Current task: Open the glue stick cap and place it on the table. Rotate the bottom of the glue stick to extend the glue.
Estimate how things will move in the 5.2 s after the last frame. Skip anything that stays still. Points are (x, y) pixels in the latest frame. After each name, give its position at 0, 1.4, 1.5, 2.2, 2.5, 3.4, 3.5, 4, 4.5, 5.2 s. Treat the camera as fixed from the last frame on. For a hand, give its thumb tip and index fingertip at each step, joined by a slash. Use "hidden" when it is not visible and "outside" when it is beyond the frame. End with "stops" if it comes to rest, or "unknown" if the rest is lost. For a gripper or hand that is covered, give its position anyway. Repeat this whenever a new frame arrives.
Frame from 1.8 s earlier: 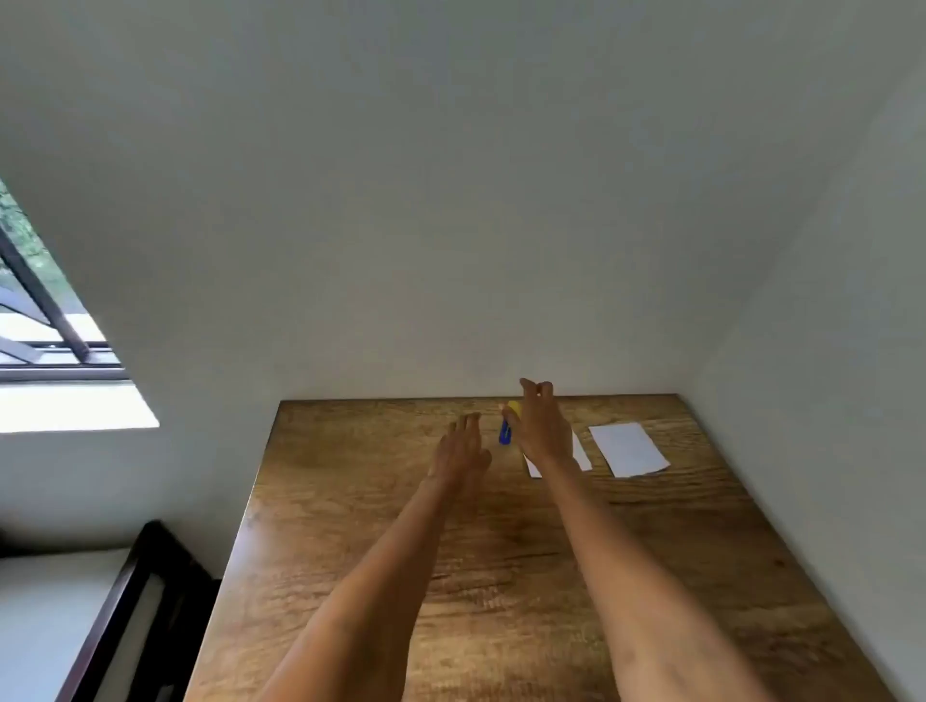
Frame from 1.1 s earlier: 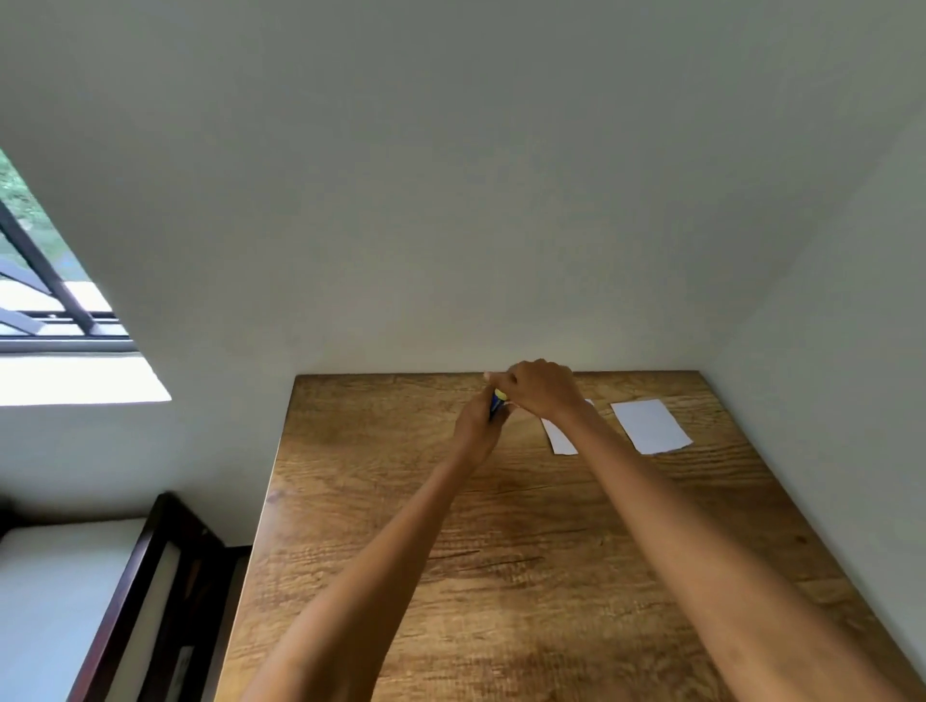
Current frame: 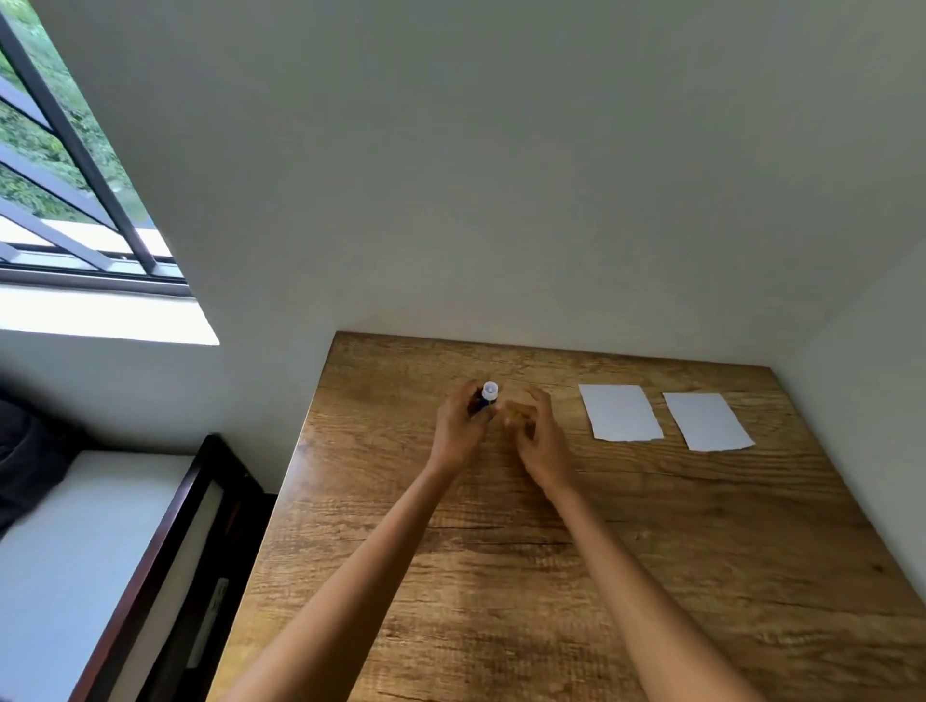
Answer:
blue glue stick: (483, 397) (554, 322) (566, 335) (583, 343) (597, 354) (609, 349) (613, 349) (627, 347) stops
yellow glue stick cap: (512, 415) (522, 433) stops
left hand: (494, 405)/(493, 394) (561, 323)/(571, 317) (575, 335)/(582, 323) (593, 344)/(604, 332) (610, 356)/(626, 342) (618, 345)/(633, 332) (628, 348)/(642, 334) (641, 345)/(657, 333) stops
right hand: (507, 418)/(518, 392) (564, 345)/(539, 336) (576, 341)/(549, 347) (587, 351)/(563, 353) (601, 352)/(577, 373) (614, 360)/(592, 353) (623, 352)/(592, 367) (634, 353)/(608, 358) (638, 355)/(600, 364) (640, 356)/(616, 380)

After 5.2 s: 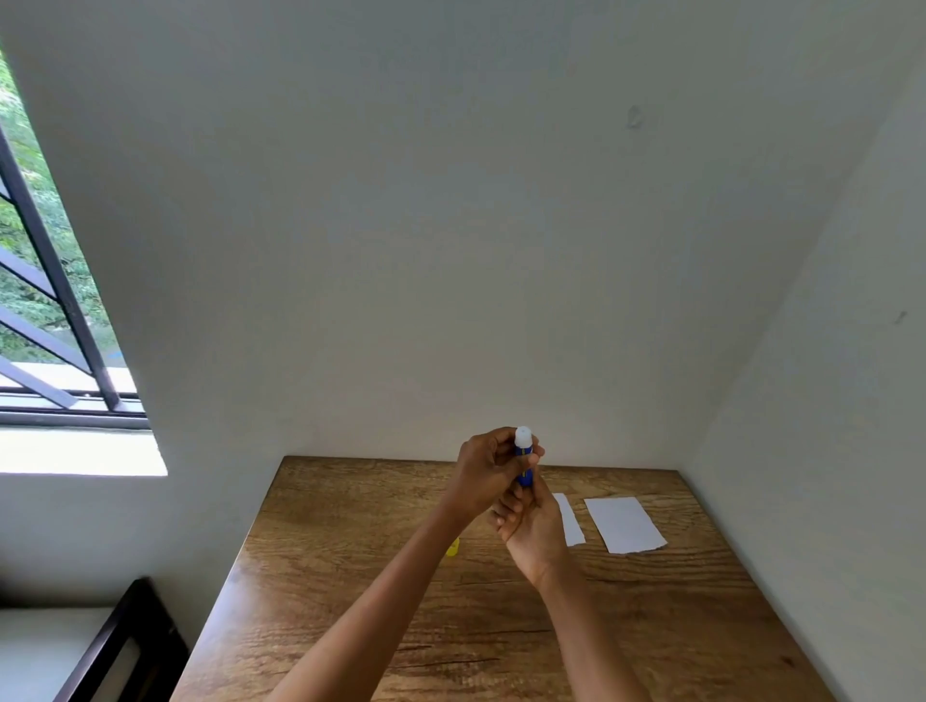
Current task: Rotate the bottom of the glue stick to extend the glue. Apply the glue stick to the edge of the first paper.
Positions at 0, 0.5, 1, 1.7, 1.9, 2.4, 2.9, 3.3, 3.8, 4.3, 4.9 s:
blue glue stick: (524, 456) (513, 451) (507, 459) (446, 465) (411, 481) (403, 490) stops
white paper square: (567, 520) (567, 520) (567, 520) (567, 520) (567, 520) (567, 520) (567, 520) (542, 521) (543, 528) (516, 550) (403, 586)
left hand: (530, 456)/(534, 444) (519, 448)/(523, 436) (512, 458)/(518, 447) (453, 474)/(459, 456) (418, 489)/(417, 469) (402, 506)/(397, 483) (471, 501)/(475, 487) (524, 515)/(505, 504) (525, 536)/(506, 514) (481, 551)/(470, 531) (354, 614)/(361, 574)
right hand: (531, 464)/(511, 485) (525, 462)/(496, 469) (519, 467)/(497, 494) (436, 490)/(437, 476) (407, 488)/(406, 480) (403, 493)/(399, 491) (514, 506)/(517, 496) (540, 528)/(567, 512) (559, 540)/(582, 526) (547, 575)/(539, 575) (418, 599)/(425, 605)

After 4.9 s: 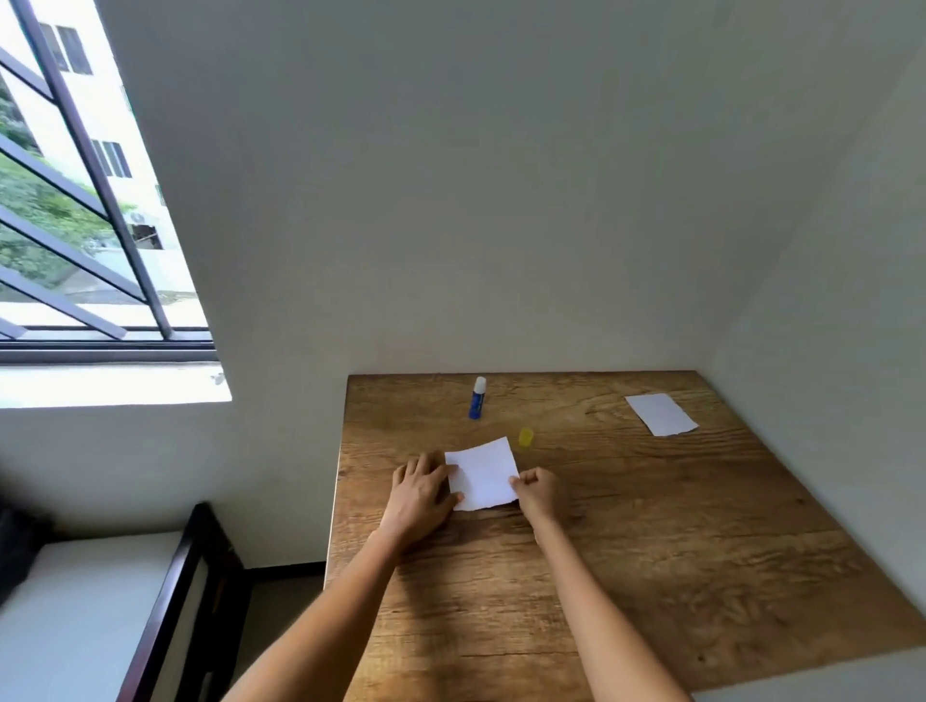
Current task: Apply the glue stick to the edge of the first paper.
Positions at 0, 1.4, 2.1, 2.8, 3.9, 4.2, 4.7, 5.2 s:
blue glue stick: (477, 398) (481, 431) (457, 428) (489, 430) (518, 420) (513, 423) (517, 436) (529, 466)
left hand: (460, 492)/(455, 464) (461, 499)/(447, 456) (464, 499)/(447, 457) (464, 500)/(448, 457) (458, 474)/(449, 440) (492, 473)/(493, 446) (490, 487)/(489, 455) (491, 489)/(487, 455)
right hand: (511, 477)/(515, 482) (471, 432)/(474, 429) (448, 426)/(455, 430) (479, 429)/(489, 427) (509, 419)/(517, 419) (504, 421)/(512, 420) (506, 436)/(514, 437) (517, 470)/(525, 471)

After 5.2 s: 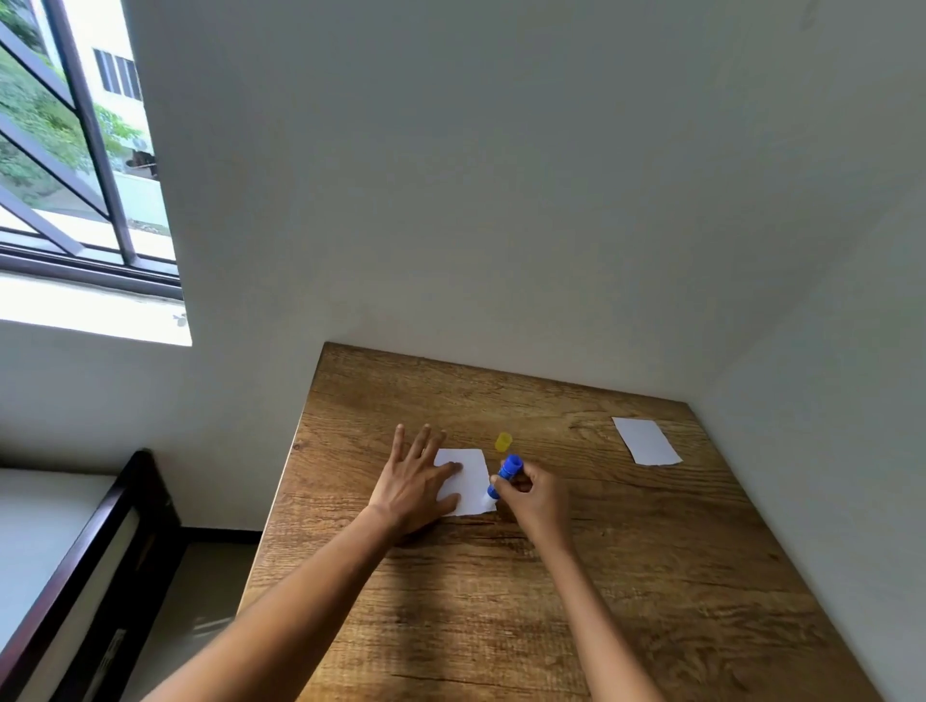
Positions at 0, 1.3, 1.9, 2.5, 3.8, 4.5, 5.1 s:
blue glue stick: (503, 476) (498, 435) (480, 424) (485, 459) (510, 447) (524, 456) (519, 443)
white paper square: (463, 481) (440, 468) (445, 469) (447, 468) (452, 483) (468, 483) (472, 483)
left hand: (458, 493)/(460, 455) (452, 499)/(462, 460) (451, 481)/(457, 443) (450, 482)/(451, 442) (454, 466)/(416, 407) (481, 503)/(471, 453) (484, 500)/(488, 461)
right hand: (490, 478)/(498, 481) (493, 429)/(497, 434) (471, 421)/(479, 424) (473, 460)/(481, 467) (507, 439)/(509, 443) (520, 447)/(522, 454) (509, 439)/(516, 443)

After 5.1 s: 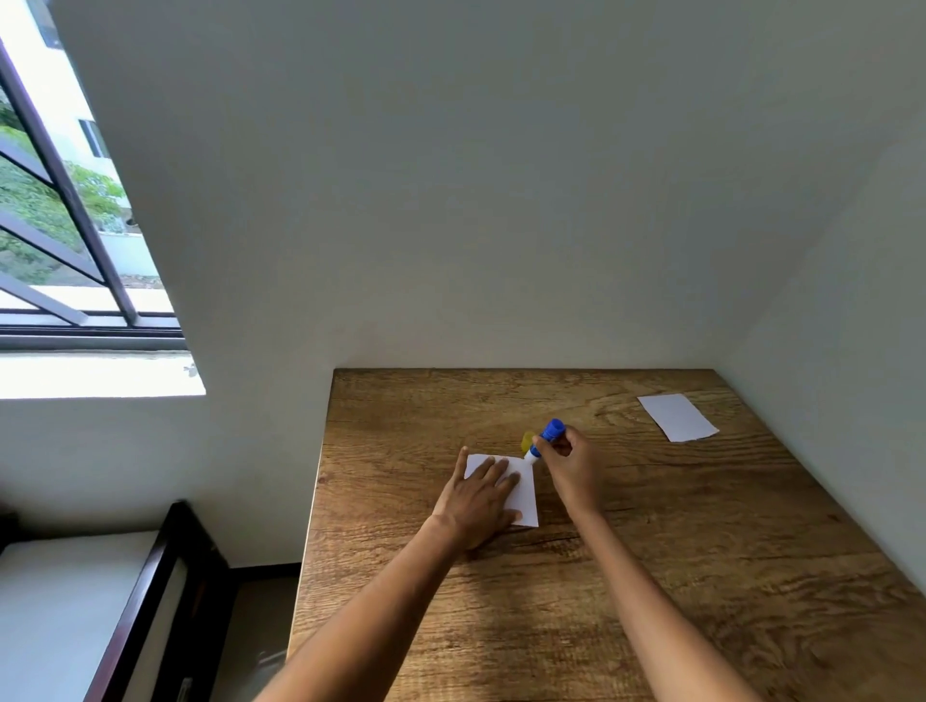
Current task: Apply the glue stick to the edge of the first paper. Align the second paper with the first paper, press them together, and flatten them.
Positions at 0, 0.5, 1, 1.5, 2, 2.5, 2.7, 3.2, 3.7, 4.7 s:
blue glue stick: (544, 440) (539, 446) (543, 492) (594, 465) (578, 404) (546, 385) stops
white paper square: (677, 417) (677, 417) (677, 417) (677, 417) (677, 417) (677, 417) (677, 417) (677, 417) (676, 415) (689, 434)
left hand: (518, 505)/(515, 464) (517, 505)/(511, 461) (515, 507)/(510, 462) (519, 505)/(521, 472) (540, 407)/(547, 397) (537, 364)/(546, 388) (535, 367)/(544, 392) (637, 404)/(638, 410) (671, 412)/(654, 408) (668, 411)/(666, 422)
right hand: (533, 438)/(541, 441) (524, 446)/(534, 448) (529, 493)/(542, 504) (592, 468)/(599, 472) (565, 415)/(570, 402) (544, 396)/(541, 385) (546, 395)/(545, 389) (653, 419)/(656, 404) (702, 422)/(706, 435) (724, 433)/(727, 445)

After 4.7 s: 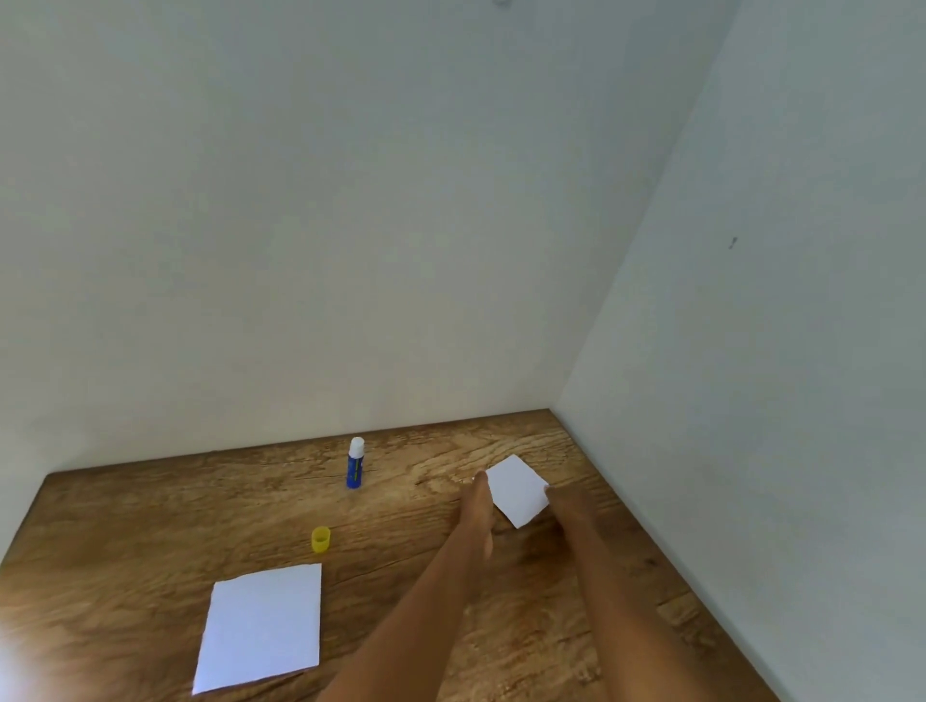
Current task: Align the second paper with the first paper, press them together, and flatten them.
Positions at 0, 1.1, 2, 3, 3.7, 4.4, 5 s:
white paper square: (517, 491) (371, 587) (283, 588) (297, 603) (283, 598) (278, 612) (277, 615)
left hand: (485, 475)/(490, 484) (326, 625)/(325, 615) (197, 663)/(206, 588) (259, 555)/(272, 528) (226, 582)/(226, 579) (206, 629)/(220, 581) (207, 632)/(203, 580)
right hand: (549, 486)/(556, 497) (413, 608)/(417, 603) (321, 609)/(327, 610) (265, 526)/(272, 511) (324, 591)/(333, 587) (316, 599)/(324, 597) (316, 597)/(323, 597)

